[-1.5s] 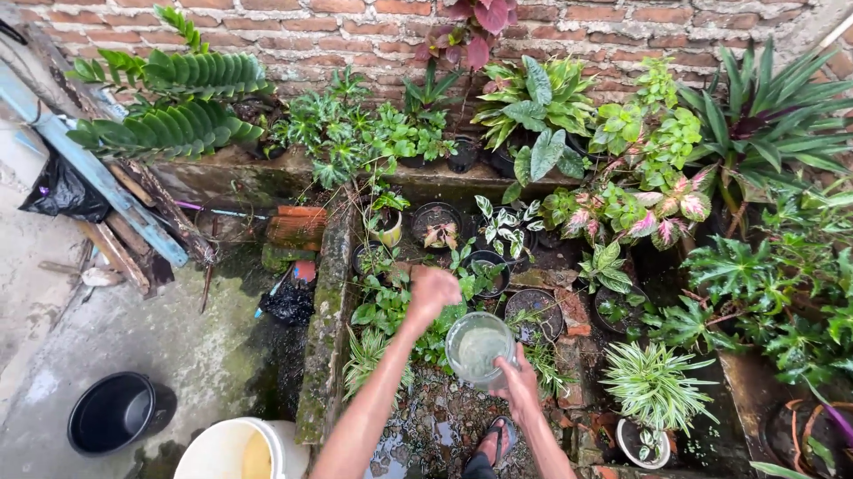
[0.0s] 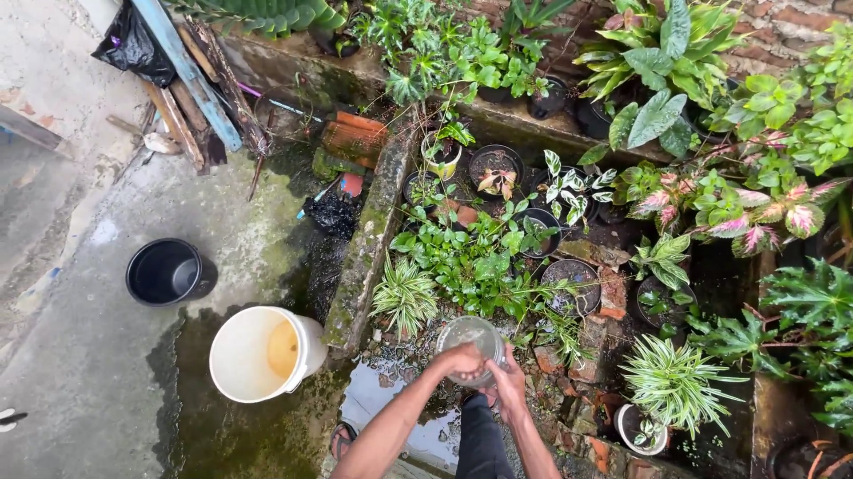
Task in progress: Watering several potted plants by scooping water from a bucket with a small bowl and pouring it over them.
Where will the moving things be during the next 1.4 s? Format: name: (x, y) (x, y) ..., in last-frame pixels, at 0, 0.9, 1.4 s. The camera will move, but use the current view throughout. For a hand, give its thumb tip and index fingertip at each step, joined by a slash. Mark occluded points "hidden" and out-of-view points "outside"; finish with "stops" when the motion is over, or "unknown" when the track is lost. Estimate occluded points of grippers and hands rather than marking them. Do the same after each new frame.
clear plastic bowl: (471, 350) (478, 348) (497, 349)
left hand: (485, 364)/(479, 364) (478, 337)/(483, 347) (449, 282)/(446, 264)
right hand: (483, 360)/(507, 341) (485, 361)/(520, 340) (508, 364)/(540, 351)

